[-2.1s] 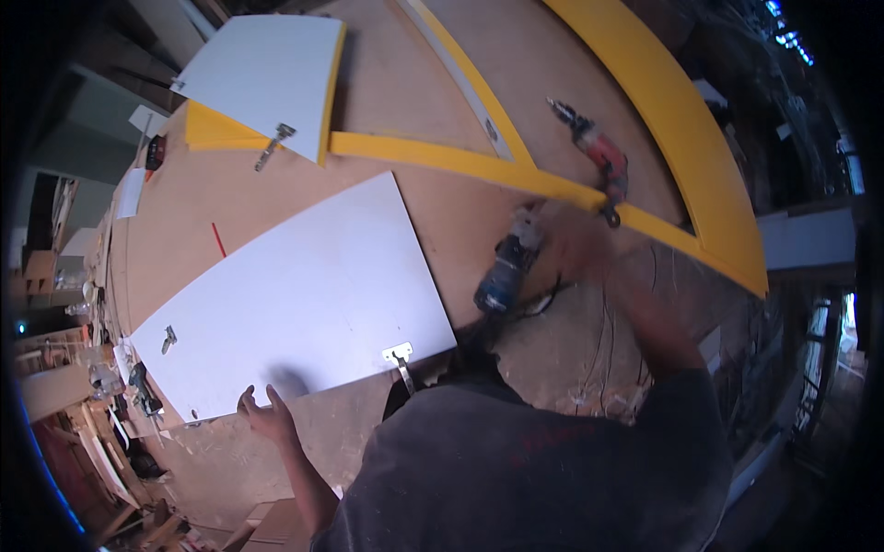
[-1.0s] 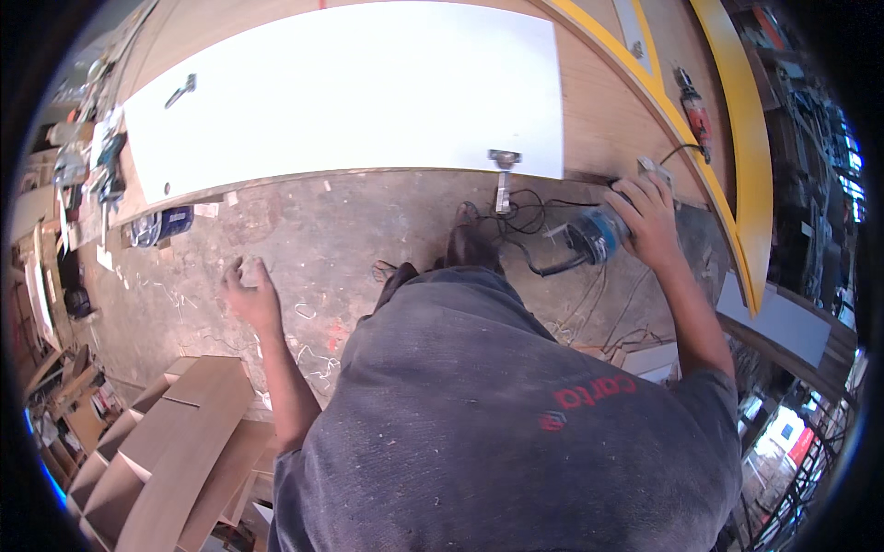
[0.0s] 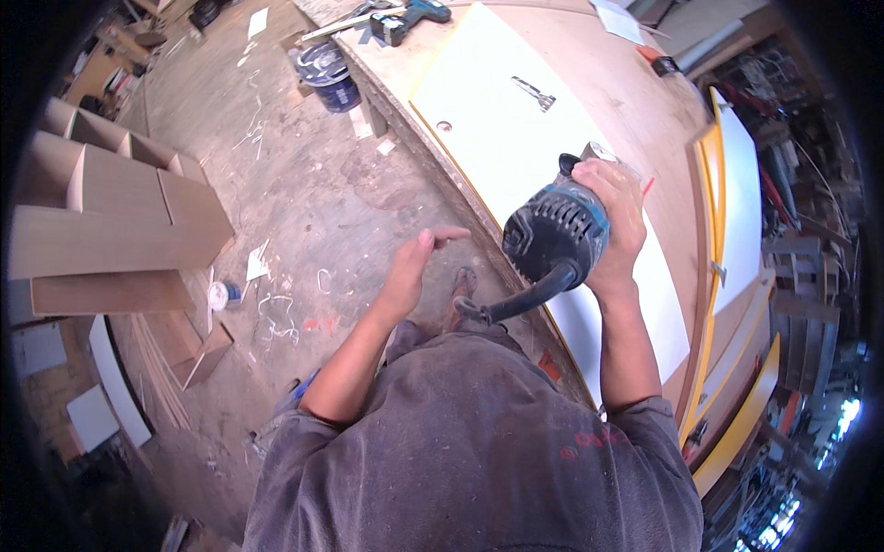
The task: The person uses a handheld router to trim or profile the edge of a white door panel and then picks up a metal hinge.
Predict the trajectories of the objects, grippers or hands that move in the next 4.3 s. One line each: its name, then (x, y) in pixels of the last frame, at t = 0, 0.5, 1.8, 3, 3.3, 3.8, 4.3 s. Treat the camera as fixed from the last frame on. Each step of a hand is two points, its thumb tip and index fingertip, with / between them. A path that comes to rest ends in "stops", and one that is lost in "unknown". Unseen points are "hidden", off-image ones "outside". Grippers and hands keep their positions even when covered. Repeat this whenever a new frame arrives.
blue and black handheld router: (564, 225) (495, 57) (476, 57) (472, 80) (471, 83) stops
left hand: (440, 238)/(452, 232) (487, 108)/(477, 35) (405, 10)/(435, 10) (448, 158)/(410, 107) (451, 152)/(424, 112) stops
right hand: (556, 203)/(580, 173) (486, 90)/(498, 54) (459, 91)/(466, 60) (450, 111)/(448, 70) (451, 113)/(446, 72) stops

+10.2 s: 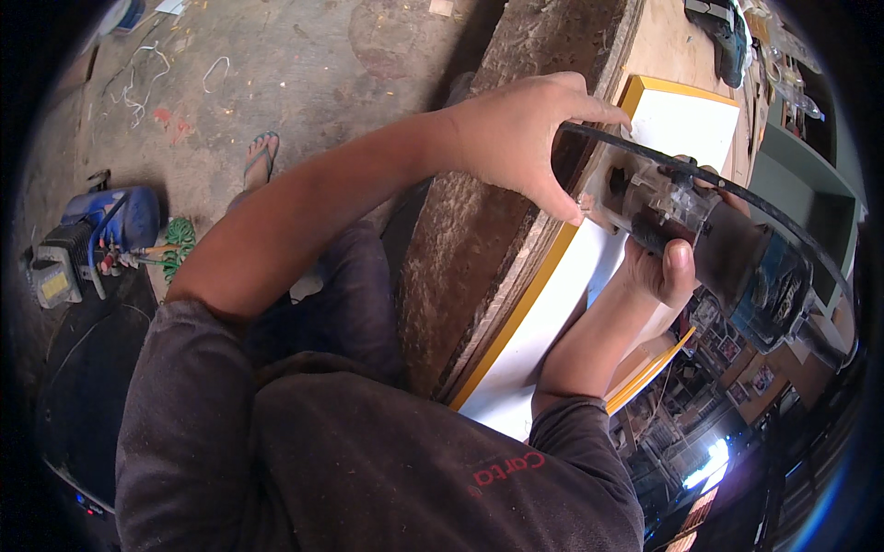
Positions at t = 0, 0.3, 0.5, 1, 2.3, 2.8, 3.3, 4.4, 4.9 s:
blue and black handheld router: (717, 244) (716, 246) (715, 243) (717, 243) (719, 242) (721, 237) (724, 233) (725, 234) (733, 254)
left hand: (565, 211)/(623, 128) (564, 212)/(625, 131) (564, 208)/(626, 130) (563, 205)/(623, 127) (563, 206)/(625, 126) (566, 201)/(625, 120) (570, 199)/(627, 121) (573, 196)/(631, 123) (573, 220)/(649, 125)
right hand: (676, 246)/(731, 184) (678, 247)/(734, 187) (674, 247)/(730, 186) (674, 241)/(726, 181) (677, 242)/(732, 181) (681, 235)/(729, 174) (686, 233)/(732, 172) (687, 231)/(727, 169) (689, 257)/(747, 197)

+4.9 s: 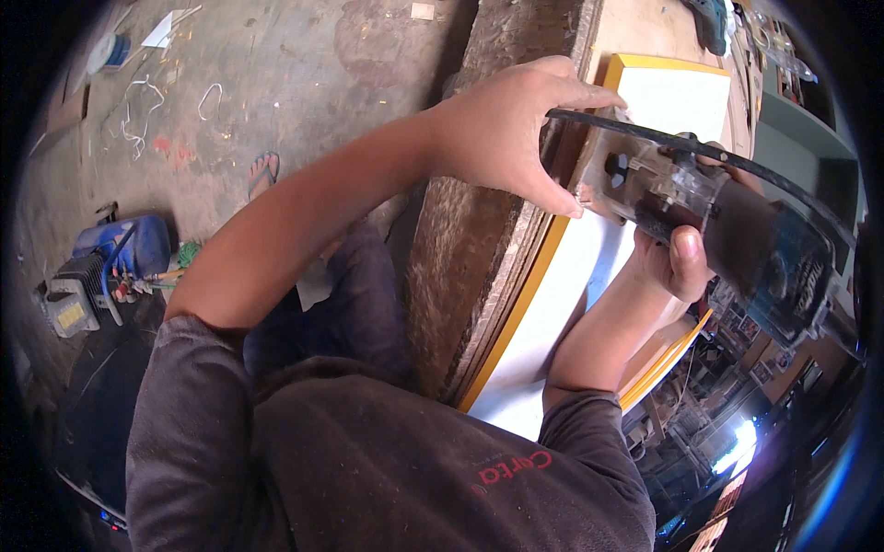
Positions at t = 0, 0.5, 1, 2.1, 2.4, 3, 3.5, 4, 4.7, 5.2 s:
blue and black handheld router: (731, 224) (764, 276) (717, 224) (708, 219) (710, 217) (712, 219) (712, 216) stops
left hand: (560, 207)/(625, 100) (576, 242)/(661, 58) (549, 214)/(621, 76) (548, 198)/(596, 106) (548, 195)/(598, 103) (554, 198)/(600, 108) (550, 195)/(597, 105) (552, 199)/(583, 100) (549, 193)/(596, 106) (553, 198)/(587, 102)
right hand: (682, 232)/(739, 162) (724, 263)/(784, 221) (661, 212)/(716, 165) (664, 220)/(718, 153) (664, 220)/(718, 152) (670, 225)/(721, 157) (667, 223)/(718, 150) (668, 219)/(714, 146) stops

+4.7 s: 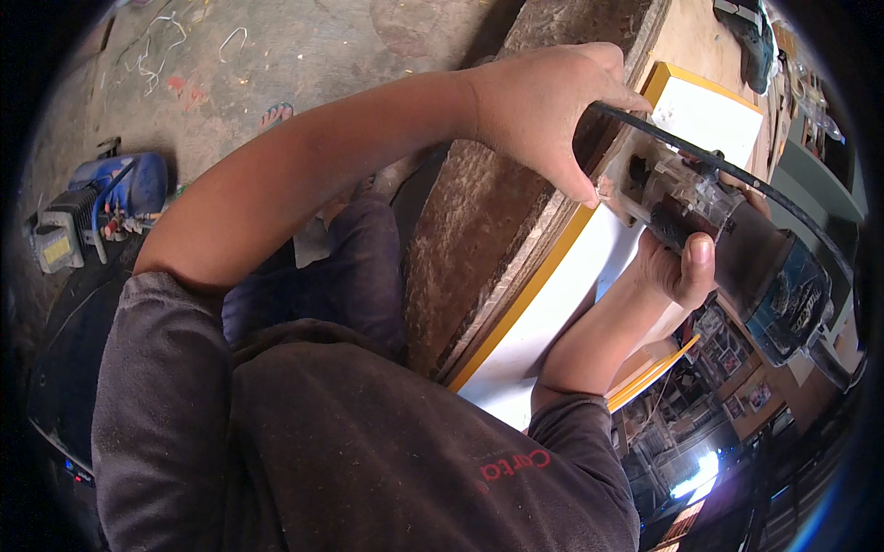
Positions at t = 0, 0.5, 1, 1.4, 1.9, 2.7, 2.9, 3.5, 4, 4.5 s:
blue and black handheld router: (739, 241) (741, 240) (744, 240) (742, 241) (778, 330) (713, 520) (671, 540) outside (405, 503) (413, 471)
left hand: (582, 188)/(645, 112) (586, 193)/(636, 106) (590, 190)/(638, 104) (587, 190)/(638, 103) (613, 241)/(739, 121) unknown
right hand: (701, 241)/(749, 180) (704, 239)/(746, 173) (708, 236)/(757, 177) (703, 233)/(755, 176) (757, 313)/(819, 276) (644, 523)/(719, 464) (588, 548)/(674, 498) outside/(454, 548) (377, 496)/(394, 491) (390, 470)/(411, 461)

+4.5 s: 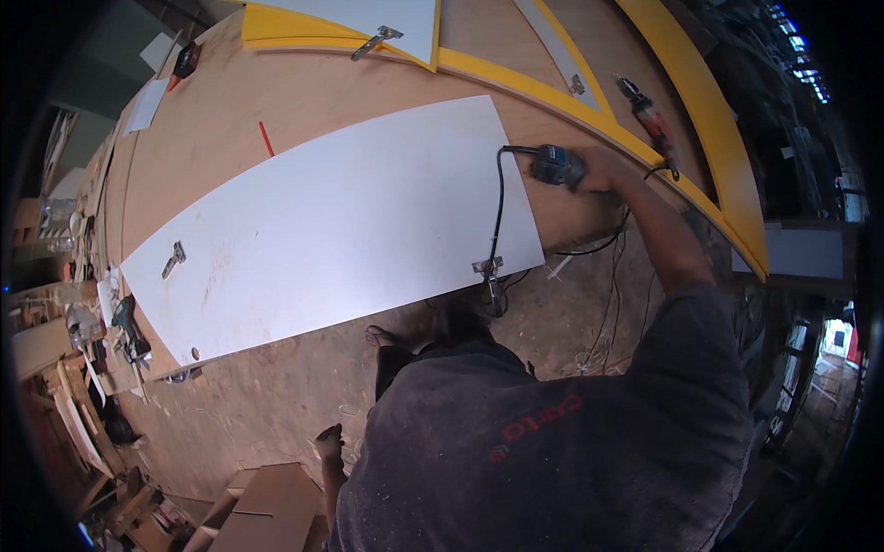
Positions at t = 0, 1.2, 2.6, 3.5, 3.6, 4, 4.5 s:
metal cabinet hinge: (174, 259) (174, 259) (173, 265) (208, 351) stops
left hand: (340, 424)/(337, 426) (350, 428)/(347, 432) (172, 379)/(173, 383) (184, 361)/(183, 360) (186, 363)/(187, 360) (197, 358)/(213, 362) (195, 350)/(194, 345)
right hand: (580, 193)/(568, 157) (576, 162)/(578, 132) (176, 266)/(170, 255) (221, 375)/(215, 362) (222, 373)/(217, 358) (214, 370)/(213, 355) (214, 371)/(214, 357)

